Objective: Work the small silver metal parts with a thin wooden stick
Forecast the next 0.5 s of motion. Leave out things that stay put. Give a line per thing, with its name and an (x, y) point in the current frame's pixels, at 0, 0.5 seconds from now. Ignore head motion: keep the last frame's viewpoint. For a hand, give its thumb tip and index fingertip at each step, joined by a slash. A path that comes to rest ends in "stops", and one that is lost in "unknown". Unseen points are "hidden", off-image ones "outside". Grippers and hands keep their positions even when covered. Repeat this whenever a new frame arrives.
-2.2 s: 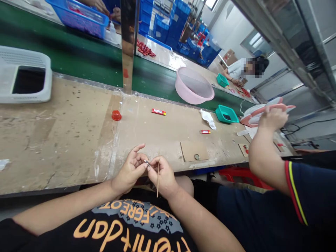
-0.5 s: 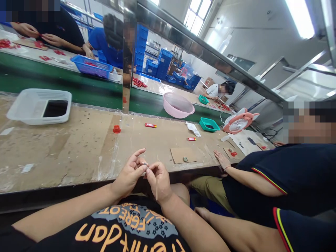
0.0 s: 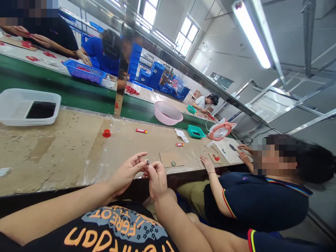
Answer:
left hand: (146, 162)/(147, 154) (154, 164)/(151, 166)

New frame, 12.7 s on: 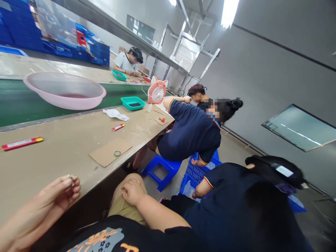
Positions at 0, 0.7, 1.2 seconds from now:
thin wooden stick: (123, 202) (120, 195) (122, 188)
small silver metal part: (71, 178) (104, 143) (119, 134)
left hand: (77, 181)/(76, 181) (102, 142)/(104, 141) (116, 131)/(117, 131)

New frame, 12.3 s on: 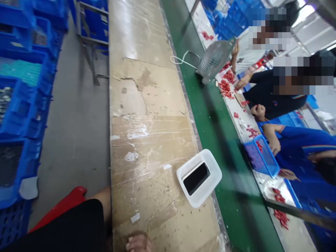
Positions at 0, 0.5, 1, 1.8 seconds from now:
thin wooden stick: hidden outside (153, 245) (168, 209)

